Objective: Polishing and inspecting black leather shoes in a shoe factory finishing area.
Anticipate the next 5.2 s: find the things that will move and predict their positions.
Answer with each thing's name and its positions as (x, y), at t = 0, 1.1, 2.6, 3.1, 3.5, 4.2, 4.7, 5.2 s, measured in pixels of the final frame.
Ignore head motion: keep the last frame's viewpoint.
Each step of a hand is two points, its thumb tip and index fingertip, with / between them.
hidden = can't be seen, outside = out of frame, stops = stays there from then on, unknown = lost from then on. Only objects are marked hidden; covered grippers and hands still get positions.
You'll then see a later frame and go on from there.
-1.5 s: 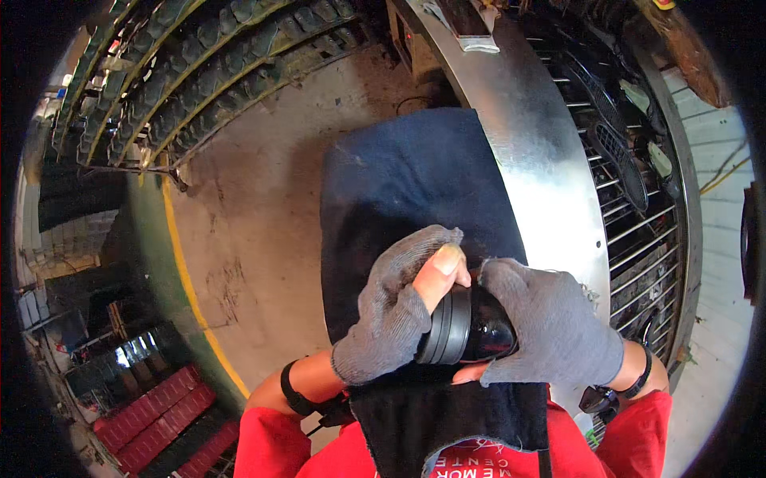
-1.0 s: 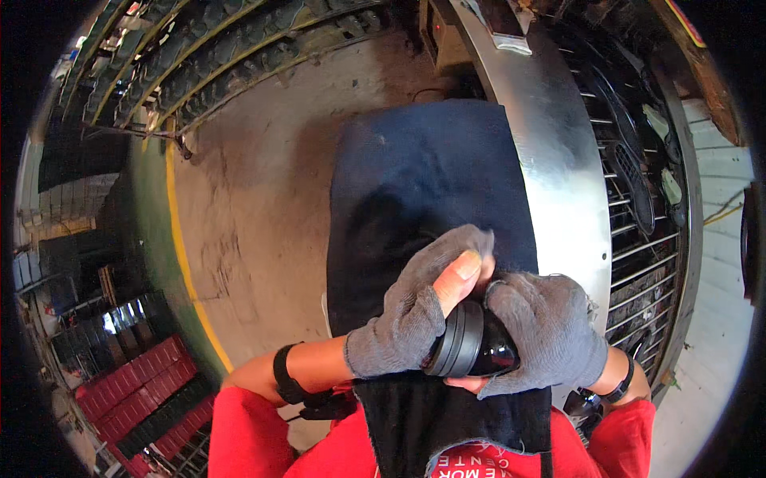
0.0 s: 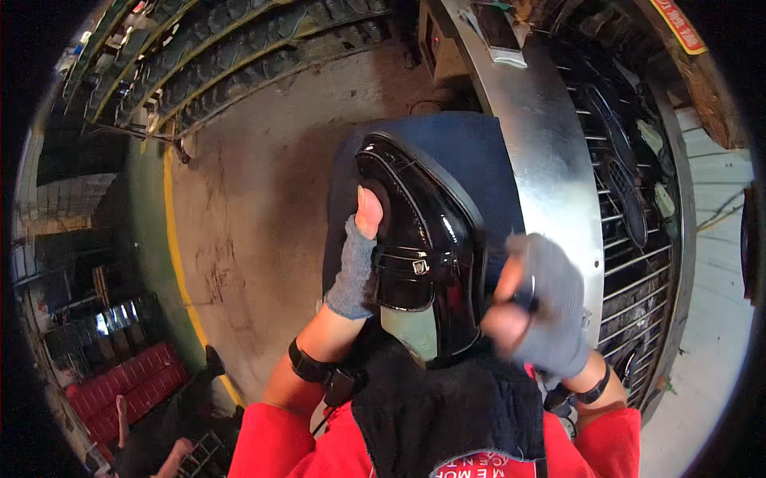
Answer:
black patent loafer on green last: (425, 245) (472, 238) (419, 146) (432, 125) (426, 88) (471, 169) (482, 122) (573, 112)
left hand: (355, 186)/(420, 195) (419, 251)/(428, 195) (439, 148)/(418, 110) (423, 188)/(428, 168) (391, 138)/(449, 130) (414, 143)/(394, 82) (447, 239)/(423, 156) (474, 260)/(449, 159)
right hand: (468, 324)/(485, 300) (458, 269)/(482, 154) (474, 205)/(460, 200) (472, 178)/(454, 166) (538, 188)/(483, 142) (501, 147)/(485, 114) (533, 140)/(485, 133) (546, 130)/(499, 122)

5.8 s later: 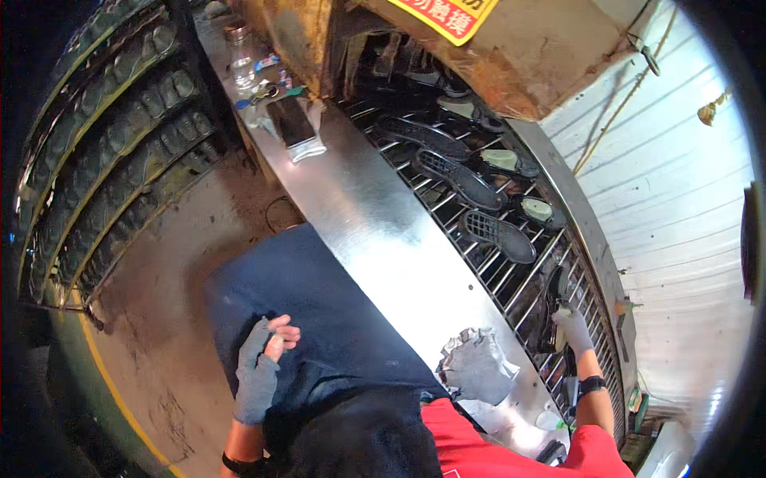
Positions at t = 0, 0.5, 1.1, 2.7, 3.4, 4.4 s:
black patent loafer on green last: (553, 306) (533, 370) stops
black rubber sole: (498, 235) (469, 232) (307, 323) (268, 359) (266, 383) (272, 358)
black patent loafer on green last: (536, 212) (536, 212) (534, 216) (317, 365) (299, 390) (280, 416)
left hand: (280, 339)/(288, 320) (289, 320)/(303, 311) (302, 326)/(299, 314) (232, 309)/(267, 256) (240, 326)/(288, 278) (266, 477)/(211, 377)
right hand: (556, 316)/(567, 296) (470, 259)/(473, 219) (550, 201)/(536, 207) (370, 331)/(330, 343) (359, 341)/(324, 352) (395, 339)/(367, 336)

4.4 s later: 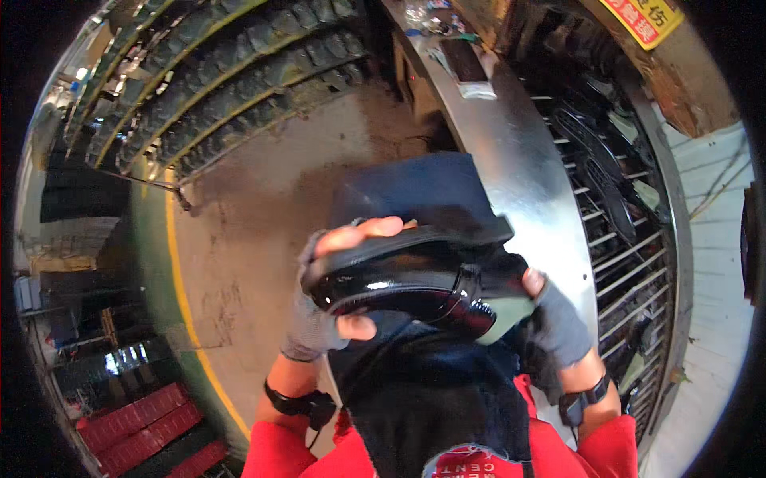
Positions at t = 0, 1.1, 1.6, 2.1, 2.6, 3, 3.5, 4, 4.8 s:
black rubber sole: (413, 239) (437, 262) (434, 339) (434, 344) (441, 296) (445, 265) (451, 279) (448, 275) (389, 247)
black patent loafer on green last: (419, 284) (472, 267) (470, 334) (464, 342) (407, 376) (396, 282) (411, 296) (410, 288) (426, 275)
left hand: (346, 365)/(344, 230) (455, 280)/(444, 234) (439, 276)/(447, 300) (442, 260)/(447, 286) (378, 215)/(393, 200) (334, 224)/(411, 228) (347, 235)/(411, 235) (346, 233)/(420, 237) (435, 283)/(401, 211)
right hand: (527, 270)/(490, 267) (451, 309)/(467, 242) (453, 389)/(473, 300) (447, 385)/(458, 296) (397, 430)/(394, 328) (454, 316)/(461, 302) (449, 308)/(458, 297) (446, 319)/(439, 265) (461, 288)/(428, 248)

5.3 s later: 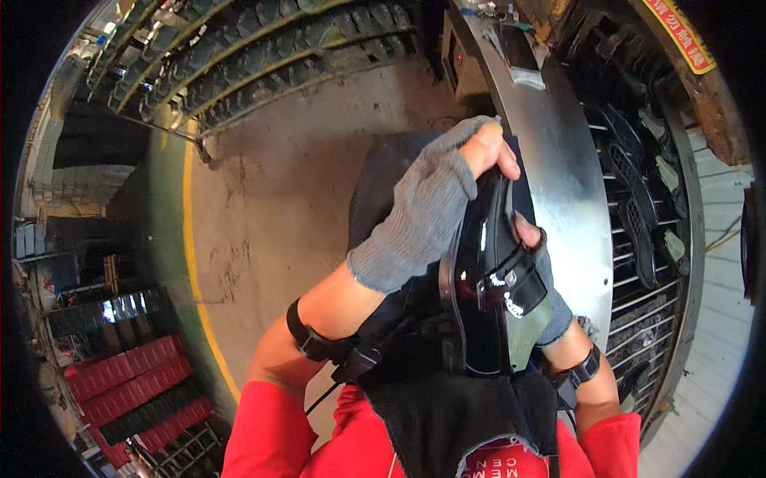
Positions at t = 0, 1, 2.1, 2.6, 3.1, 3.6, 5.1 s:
black rubber sole: (450, 275) (444, 182) (459, 163) (513, 185) (624, 352) hidden hidden
black patent loafer on green last: (493, 269) (472, 181) (516, 162) (563, 192) (638, 354) (632, 376) (632, 376)
black rubber sole: (638, 239) (638, 239) (638, 239) (638, 239) (638, 239) (648, 241) (480, 286)
black patent loafer on green last: (675, 251) (675, 251) (675, 251) (675, 251) (675, 251) (675, 251) (508, 264)
left hand: (486, 138)/(511, 173) (440, 223)/(440, 206) (443, 171)/(434, 105) (507, 253)/(502, 179) (450, 217)/(464, 214) (467, 209)/(473, 211) (485, 177)/(514, 165)
right hand: (526, 216)/(470, 218) (482, 207)/(470, 198) (529, 172)/(498, 152) (583, 201)/(552, 183) (636, 365)/(648, 356) (620, 263)/(640, 235) (547, 267)/(497, 258)

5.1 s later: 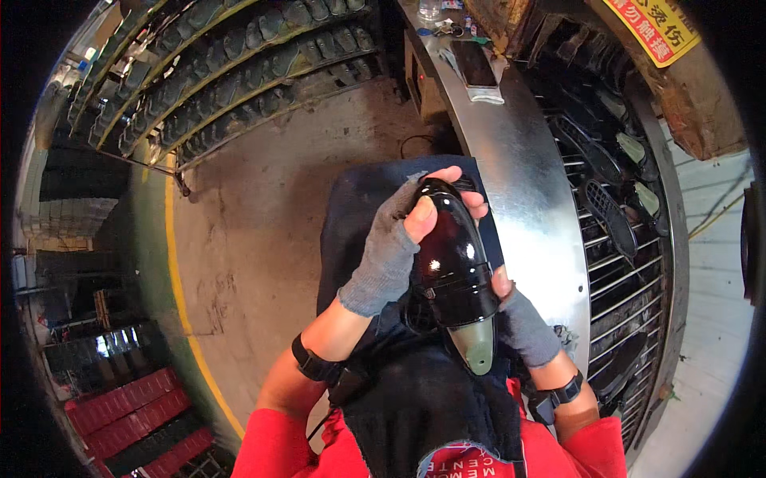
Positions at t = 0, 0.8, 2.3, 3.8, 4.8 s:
black rubber sole: (416, 293) (377, 228) (375, 235) (424, 323) (375, 357)
black patent loafer on green last: (455, 269) (434, 264) (380, 284) (467, 331) (420, 345)
left hand: (417, 190)/(454, 174) (372, 149)/(430, 140) (346, 344)/(314, 206) (431, 326)/(444, 288) (384, 203)/(387, 180)
right hand: (500, 267)/(455, 266) (478, 248)/(434, 254) (476, 296)/(451, 283) (444, 382)/(464, 284) (420, 417)/(409, 303)

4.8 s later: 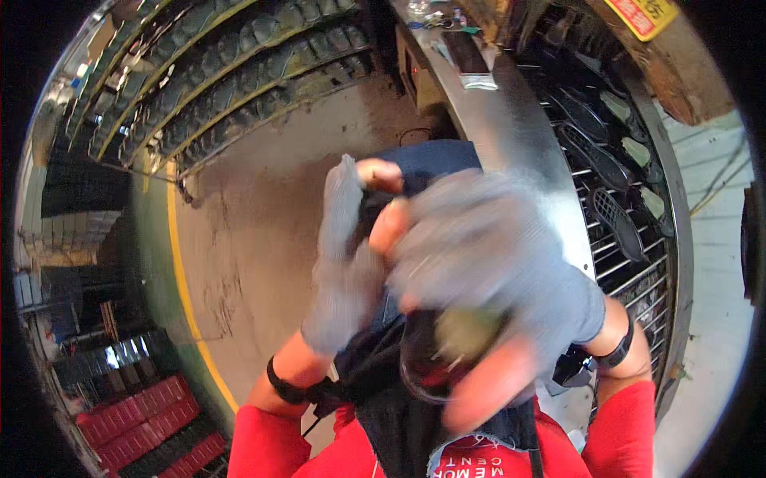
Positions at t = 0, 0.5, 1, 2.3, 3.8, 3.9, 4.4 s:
black rubber sole: (407, 364) (456, 251) (470, 252) (425, 281) hidden hidden hidden
black patent loafer on green last: (443, 347) (421, 270) (411, 279) (482, 270) (635, 359) stops
black rubber sole: (618, 223) (618, 223) (618, 223) (618, 223) (618, 223) (630, 239) (475, 207)
left hand: (400, 204)/(400, 179) (340, 207)/(422, 214) (340, 249)/(400, 212) (426, 160)/(448, 166) (418, 207)/(429, 215) (427, 212)/(437, 219) (451, 214)/(458, 222)
right hand: (447, 418)/(430, 305) (472, 292)/(471, 282) (425, 291)/(451, 194) (502, 276)/(457, 269) (600, 260)/(621, 226) (605, 255)/(619, 221) (638, 219)/(635, 223)

